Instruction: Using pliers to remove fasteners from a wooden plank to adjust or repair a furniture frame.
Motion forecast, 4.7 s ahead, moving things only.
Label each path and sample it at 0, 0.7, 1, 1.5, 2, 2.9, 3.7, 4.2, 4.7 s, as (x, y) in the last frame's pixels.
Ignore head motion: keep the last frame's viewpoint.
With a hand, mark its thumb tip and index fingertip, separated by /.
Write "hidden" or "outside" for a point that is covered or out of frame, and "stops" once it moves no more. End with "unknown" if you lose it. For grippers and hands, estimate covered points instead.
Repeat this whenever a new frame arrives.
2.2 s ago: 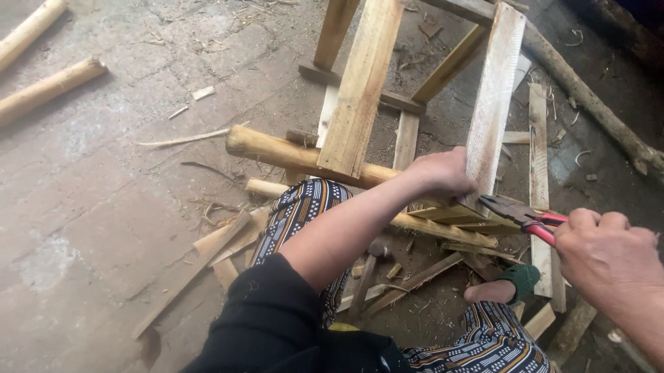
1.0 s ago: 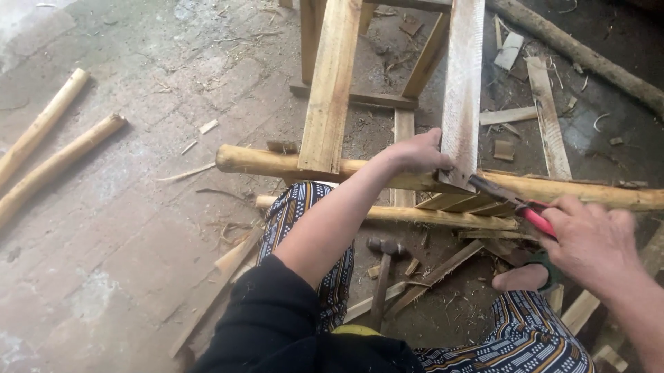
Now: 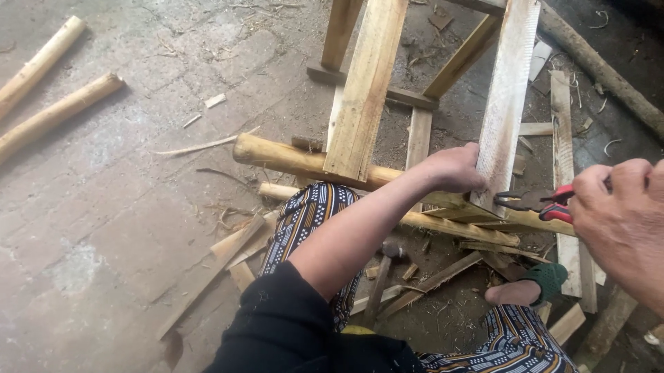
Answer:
red and black handled pliers: (555, 204) (548, 200) (550, 206) (561, 221) (565, 217) (553, 187) (548, 193) (553, 192) (575, 193)
left hand: (480, 186)/(473, 164) (484, 191)/(512, 144) (466, 195)/(518, 154) (471, 207)/(519, 157) (465, 199)/(516, 153) (468, 193)/(517, 152) (570, 221)/(550, 194) (577, 209)/(567, 165) (572, 210)/(572, 200)
right hand: (596, 196)/(610, 191) (571, 186)/(608, 191) (576, 197)/(614, 193) (593, 228)/(609, 244) (608, 248)/(580, 243) (593, 194)/(598, 201) (582, 206)/(592, 218) (576, 195)/(578, 203) (637, 215)/outside

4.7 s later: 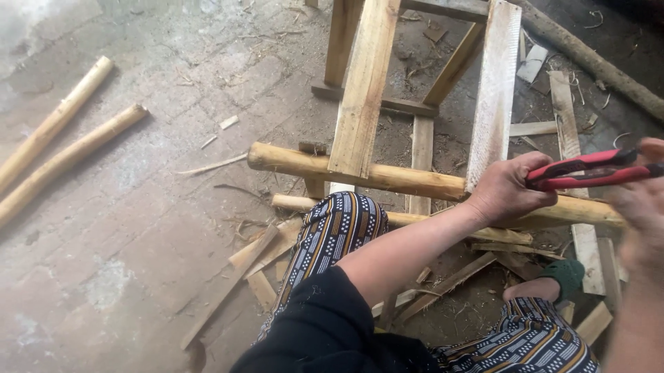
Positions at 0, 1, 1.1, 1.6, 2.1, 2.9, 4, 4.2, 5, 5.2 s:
red and black handled pliers: (550, 177) (543, 177) (539, 173) (541, 173) (522, 168) (548, 187) (536, 185) (540, 184) (535, 178) (534, 177)
left hand: (551, 195)/(549, 184) (527, 202)/(539, 171) (526, 202)/(543, 154) (472, 211)/(473, 147) (480, 215)/(460, 167) (470, 210)/(478, 150) stops
right hand: (607, 192)/(644, 146) (564, 194)/(560, 158) (557, 186)/(554, 156) (527, 164)/(531, 152) (501, 151)/(501, 145) (597, 143)/(608, 137) (577, 161)/(584, 144) (581, 158)/(588, 134) (578, 152)/(588, 131) (576, 150)/(591, 134)

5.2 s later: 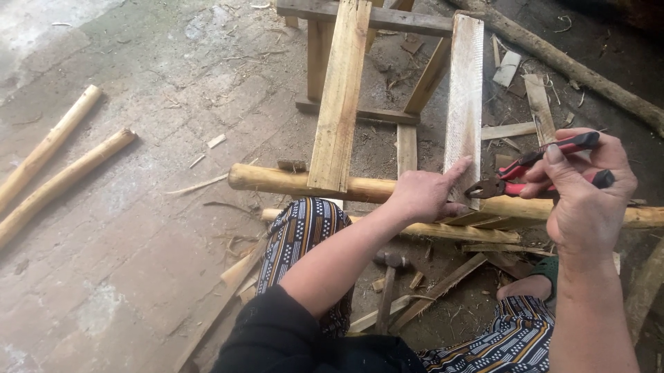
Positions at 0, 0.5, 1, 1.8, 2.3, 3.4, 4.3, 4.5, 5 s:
red and black handled pliers: (514, 180) (526, 175) (527, 180) (517, 197) (515, 216) (517, 199) (519, 189) (517, 186) (514, 184)
left hand: (464, 214)/(466, 156) (521, 206)/(533, 159) (524, 189)/(517, 177) (463, 214)/(468, 157) (465, 220)/(466, 156) (466, 220)/(465, 157) (463, 216)/(469, 157) stops
right hand: (552, 153)/(563, 137) (556, 148)/(564, 138) (569, 162)/(595, 131) (556, 177)/(563, 168) (554, 236)/(558, 217) (562, 180)/(573, 171) (582, 153)/(582, 147) (578, 150)/(579, 142) (577, 147)/(575, 134)

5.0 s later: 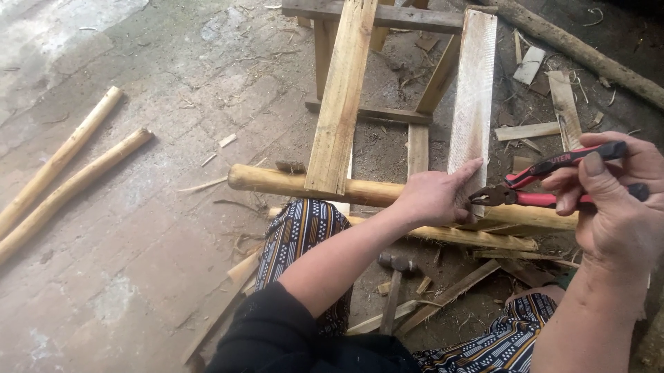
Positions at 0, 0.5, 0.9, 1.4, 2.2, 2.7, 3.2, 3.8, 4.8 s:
red and black handled pliers: (522, 189) (516, 189) (517, 198) (522, 211) (506, 186) (477, 168) (540, 189) (528, 196) (523, 190)
left hand: (469, 220)/(479, 157) (469, 220)/(478, 157) (467, 217)/(477, 156) (468, 221)/(475, 158) (473, 222)/(474, 157) (453, 220)/(444, 201) (462, 218)/(471, 155) (468, 218)/(475, 158) (471, 219)/(474, 158)
right hand: (593, 150)/(592, 136) (558, 158)/(568, 152) (573, 192)/(567, 178) (592, 224)/(586, 204) (530, 136)/(525, 138) (447, 163)/(443, 155) (658, 143)/(617, 152) (627, 154)/(597, 154) (617, 147)/(588, 146)

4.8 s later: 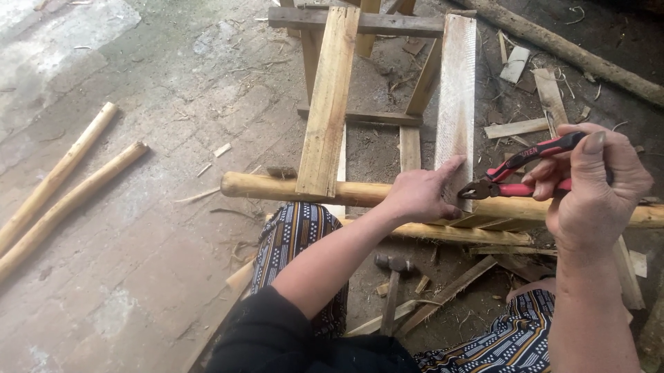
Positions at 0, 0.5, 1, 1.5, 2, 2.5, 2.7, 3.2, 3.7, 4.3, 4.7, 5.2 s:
red and black handled pliers: (504, 181) (500, 182) (498, 182) (499, 182) (497, 186) (498, 201) (499, 202) (503, 192) (492, 160) (486, 137) (498, 167) (502, 176)
left hand: (461, 214)/(461, 154) (459, 217)/(462, 154) (457, 213)/(460, 155) (469, 224)/(471, 161) (463, 213)/(469, 159) (460, 215)/(467, 158) (460, 217)/(467, 158) (463, 214)/(467, 156) (459, 208)/(449, 145) (468, 213)/(452, 143) (462, 212)/(449, 144) (463, 214)/(455, 148)
right hand: (588, 134)/(562, 136) (578, 133)/(553, 132) (570, 156)/(578, 126) (563, 153)/(545, 135) (564, 162)/(539, 159) (553, 203)/(536, 186) (563, 210)/(548, 187) (584, 185)/(560, 167) (548, 79)/(517, 99) (523, 37)/(502, 61) (560, 120)/(540, 131) (540, 154)/(543, 135)

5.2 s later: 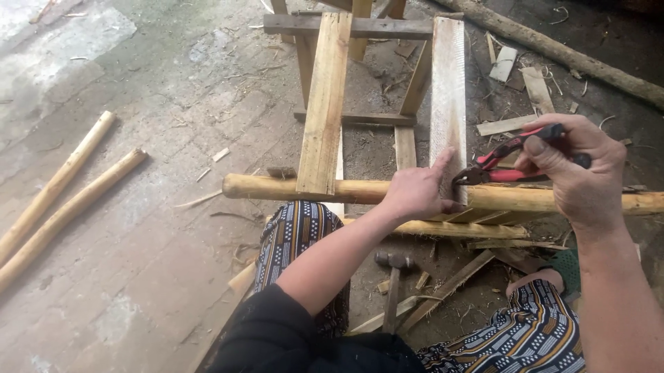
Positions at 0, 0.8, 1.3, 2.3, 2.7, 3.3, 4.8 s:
red and black handled pliers: (494, 169) (492, 175) (487, 175) (489, 207) (498, 174) (483, 212) (499, 182)
right hand: (528, 146)/(531, 129) (525, 142)/(532, 136) (541, 150)/(529, 139) (537, 245)/(538, 211) (556, 130)/(560, 123) (521, 246)/(529, 214) (558, 148)/(561, 135)

